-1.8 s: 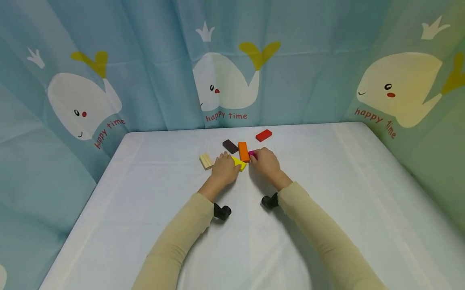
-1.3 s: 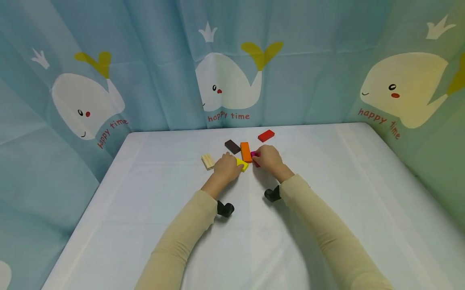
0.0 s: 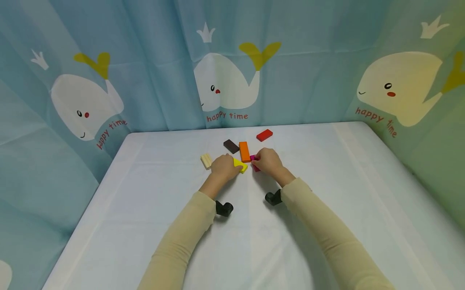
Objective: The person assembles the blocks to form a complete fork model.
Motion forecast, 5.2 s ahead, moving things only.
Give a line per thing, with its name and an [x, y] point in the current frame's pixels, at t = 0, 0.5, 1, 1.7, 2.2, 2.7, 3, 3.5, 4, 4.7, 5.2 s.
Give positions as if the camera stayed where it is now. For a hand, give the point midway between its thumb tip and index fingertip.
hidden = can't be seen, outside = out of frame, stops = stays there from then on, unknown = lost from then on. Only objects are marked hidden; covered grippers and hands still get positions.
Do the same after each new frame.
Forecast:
magenta block: [255, 163] [256, 166] [256, 169] [256, 174] [256, 176] [256, 180] [256, 181] [255, 184] [256, 183] [256, 187] [255, 188]
left hand: [245, 163] [244, 164] [244, 166] [245, 168] [245, 169] [246, 171] [247, 171] [247, 171] [245, 168] [249, 173] [250, 169]
right hand: [263, 162] [263, 166] [263, 168] [263, 174] [263, 176] [262, 180] [262, 181] [261, 183] [262, 177] [261, 181] [261, 183]

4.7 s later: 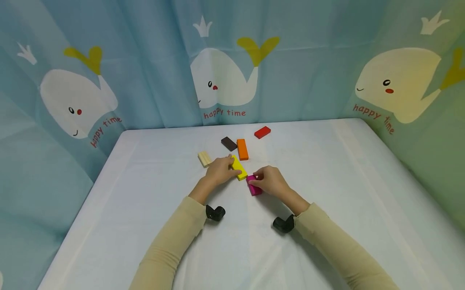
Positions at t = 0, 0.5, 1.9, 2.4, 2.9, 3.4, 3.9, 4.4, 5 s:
magenta block: [254, 185] [253, 187] [248, 190] [248, 190] [246, 190] [245, 191] stops
right hand: [260, 179] [260, 181] [256, 184] [256, 184] [254, 185] [254, 187] [254, 188] stops

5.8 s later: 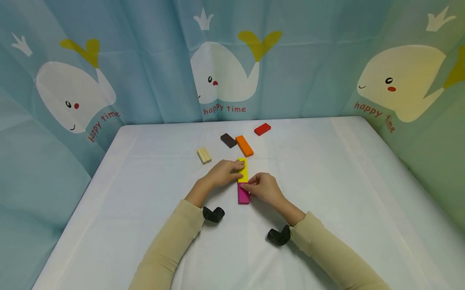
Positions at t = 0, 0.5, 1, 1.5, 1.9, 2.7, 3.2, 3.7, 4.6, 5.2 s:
right hand: [254, 187] [256, 183] [257, 174] [257, 165] [256, 159] [260, 150] [254, 148] [253, 148] [253, 152] [255, 155]

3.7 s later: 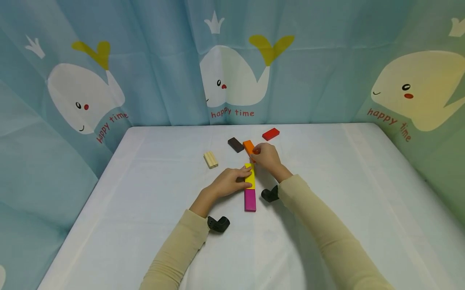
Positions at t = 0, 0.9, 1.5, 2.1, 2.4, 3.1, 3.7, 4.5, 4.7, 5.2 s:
orange block: [251, 151] [251, 151] [252, 154] [251, 154] [251, 155] [250, 155] [249, 155] [247, 159] stops

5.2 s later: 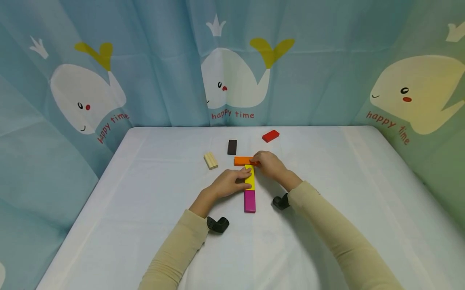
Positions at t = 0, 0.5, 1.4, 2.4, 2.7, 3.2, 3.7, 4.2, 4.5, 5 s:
right hand: [262, 163] [263, 163] [264, 164] [263, 164] [262, 164] [260, 160] [264, 152] [270, 146] [275, 143] [281, 143]

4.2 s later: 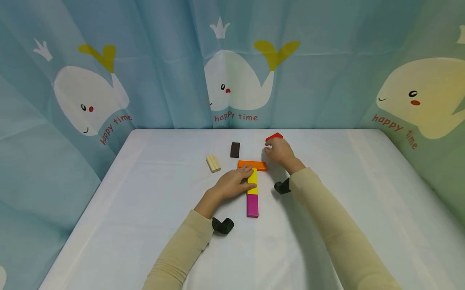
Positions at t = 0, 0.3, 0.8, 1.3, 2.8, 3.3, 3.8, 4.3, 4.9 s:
red block: [274, 138] [274, 138] [273, 139] [273, 139] [270, 143] [269, 144] [268, 146] [267, 148] [265, 150]
right hand: [274, 148] [278, 146] [284, 146] [282, 145] [279, 148] [278, 150] [278, 150] [277, 153] [276, 155]

